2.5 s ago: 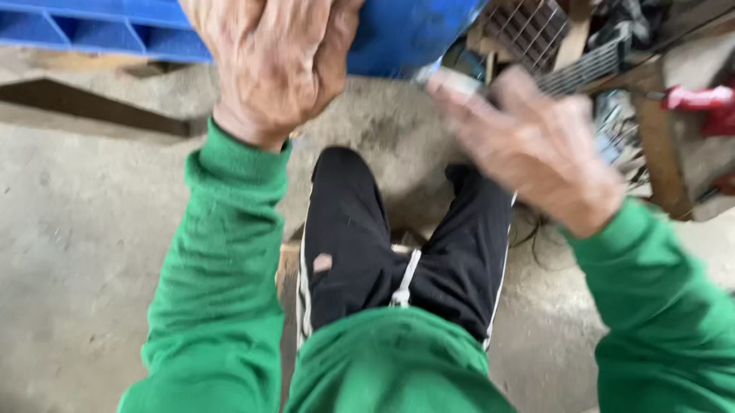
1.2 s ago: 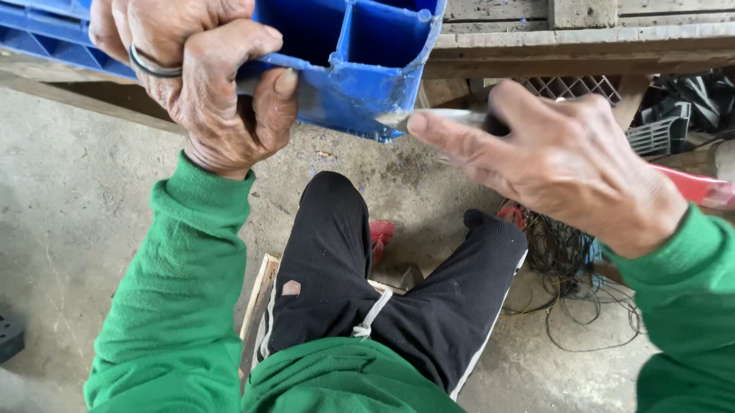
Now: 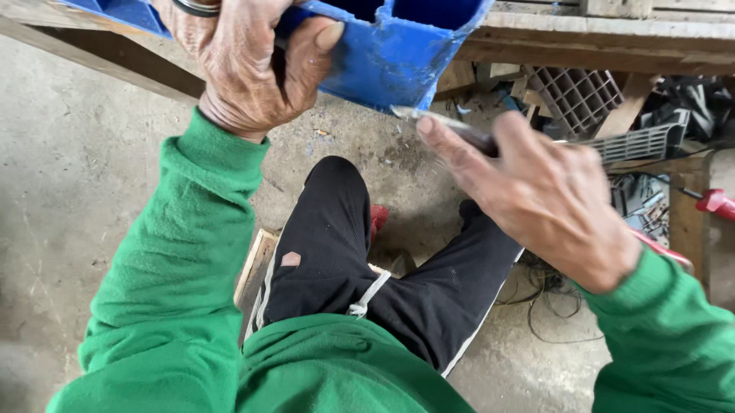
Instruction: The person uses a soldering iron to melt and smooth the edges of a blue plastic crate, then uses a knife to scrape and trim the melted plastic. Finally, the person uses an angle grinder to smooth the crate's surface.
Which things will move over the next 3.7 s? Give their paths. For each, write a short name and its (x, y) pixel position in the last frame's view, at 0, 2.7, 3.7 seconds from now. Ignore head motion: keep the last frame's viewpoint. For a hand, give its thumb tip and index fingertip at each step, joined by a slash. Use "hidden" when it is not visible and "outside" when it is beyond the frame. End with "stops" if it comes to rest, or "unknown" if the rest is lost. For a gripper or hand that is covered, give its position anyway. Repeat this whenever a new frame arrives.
knife with red handle: (540, 178) (455, 185) (538, 157)
left hand: (328, 21)/outside (326, 55)/(314, 2) (323, 34)/(297, 4)
right hand: (456, 161)/(426, 113) (415, 176)/(411, 121) (472, 149)/(432, 122)

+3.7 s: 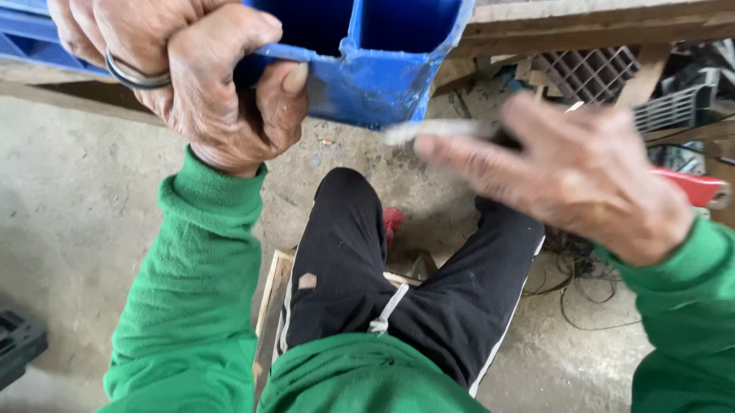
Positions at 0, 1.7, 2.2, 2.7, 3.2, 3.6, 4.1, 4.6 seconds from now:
knife with red handle: (551, 155) (408, 328) (468, 283) outside outside (443, 184) (433, 178) (406, 180)
right hand: (478, 152)/(429, 131) (435, 276)/(431, 230) (497, 232)/(496, 205) outside outside (461, 148)/(444, 163) (457, 143)/(442, 159) (445, 139)/(433, 153)

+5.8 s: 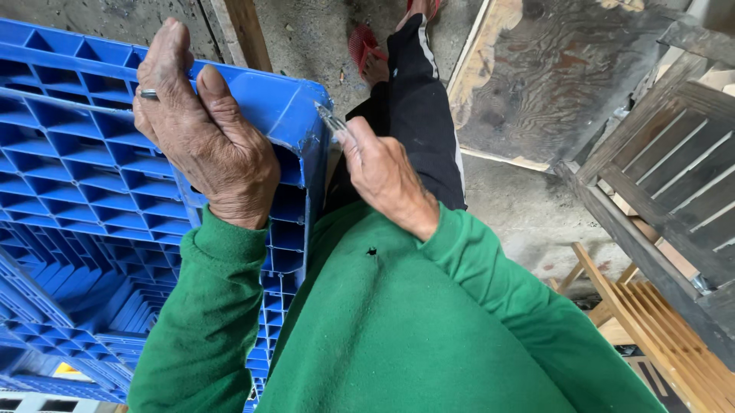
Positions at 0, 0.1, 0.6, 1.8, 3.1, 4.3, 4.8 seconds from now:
knife with red handle: (361, 155) (359, 171) (373, 176) (354, 153) (349, 190) (405, 166) (352, 180)
left hand: (211, 73)/(177, 32) (207, 71)/(168, 29) (175, 80)/(118, 34) (180, 78)/(101, 46) (176, 89)/(111, 58) (194, 95)/(141, 57) (201, 97)/(155, 57)
right hand: (339, 140)/(349, 147) (336, 152)/(347, 155) (330, 150)/(342, 146) (335, 138)/(348, 144) (329, 162)/(333, 160) (373, 149)/(373, 162) (337, 166)/(349, 166)

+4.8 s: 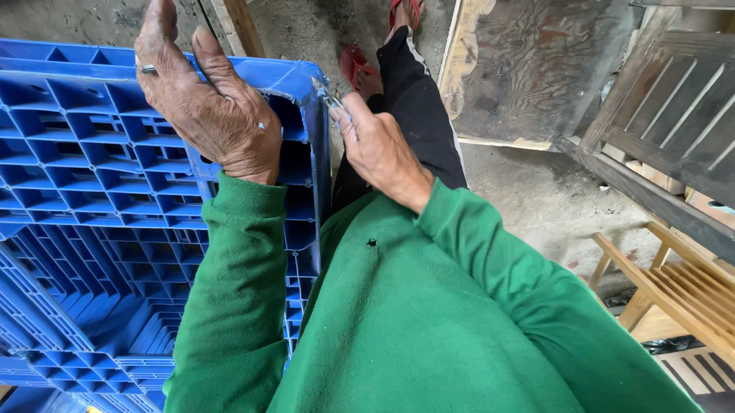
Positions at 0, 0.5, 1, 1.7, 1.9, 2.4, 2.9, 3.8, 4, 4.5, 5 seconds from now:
knife with red handle: (354, 132) (349, 160) (417, 137) (366, 136) (362, 128) (361, 117) (367, 114) (373, 103) (368, 103) (359, 121) (368, 144)
left hand: (202, 29)/outside (193, 35)/(152, 6) (203, 30)/outside (234, 21)/outside (235, 21)/outside (234, 15)/outside (220, 17)/outside (222, 18)/outside (212, 13)/outside (213, 31)/outside (218, 37)/(175, 1)
right hand: (337, 117)/(349, 119) (332, 121)/(338, 119) (383, 90)/(383, 106) (350, 124)/(355, 126) (347, 115)/(354, 119) (346, 100)/(355, 105) (343, 99)/(357, 97) (340, 83)/(352, 79) (339, 87)/(352, 82) (343, 100)/(353, 102) (349, 126)/(356, 127)

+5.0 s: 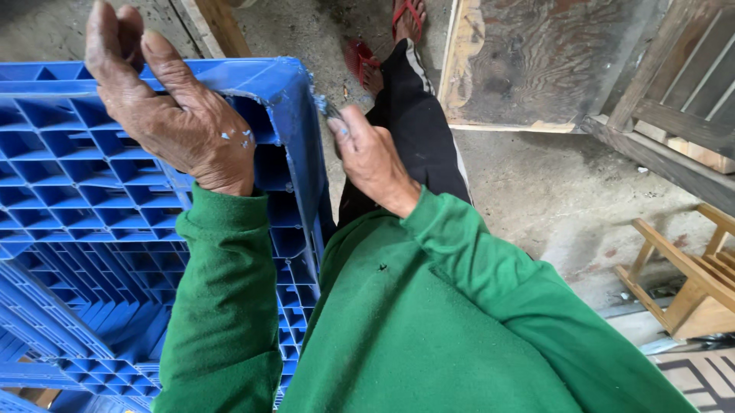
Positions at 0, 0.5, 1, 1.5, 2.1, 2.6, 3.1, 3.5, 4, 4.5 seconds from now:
knife with red handle: (351, 142) (350, 159) (343, 159) (341, 177) (334, 175) (344, 149) (356, 136) (337, 166) (339, 176) (333, 131)
left hand: (154, 39)/(99, 4) (155, 36)/(101, 3) (160, 46)/(111, 13) (154, 42)/(112, 17) (153, 43)/(104, 12) (147, 45)/(99, 16) (149, 36)/(97, 2) (165, 48)/(127, 20) (155, 50)/(124, 24) (159, 44)/(127, 15)
right hand: (329, 124)/(337, 124) (328, 141)/(335, 140) (323, 152)/(328, 149) (323, 165)/(325, 157) (319, 157)/(322, 151) (326, 148)/(324, 143) (337, 128)/(344, 128) (328, 156)/(329, 146) (327, 158)/(323, 139) (310, 122)/(320, 127)

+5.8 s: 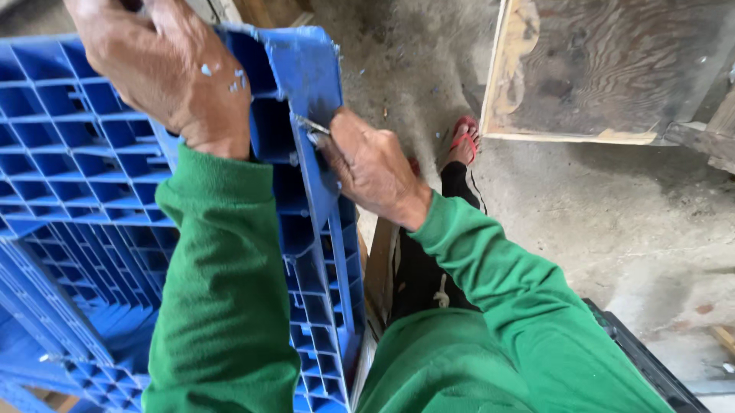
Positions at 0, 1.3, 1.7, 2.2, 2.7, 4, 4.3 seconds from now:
knife with red handle: (345, 151) (350, 150) (339, 152) (345, 155) (383, 197) (364, 115) (363, 167)
right hand: (317, 127)/(329, 124) (332, 130)/(334, 120) (329, 126)/(336, 126) (319, 107)/(329, 111) (351, 113)/(354, 115) (306, 61)/(334, 87) (268, 75)/(304, 108)

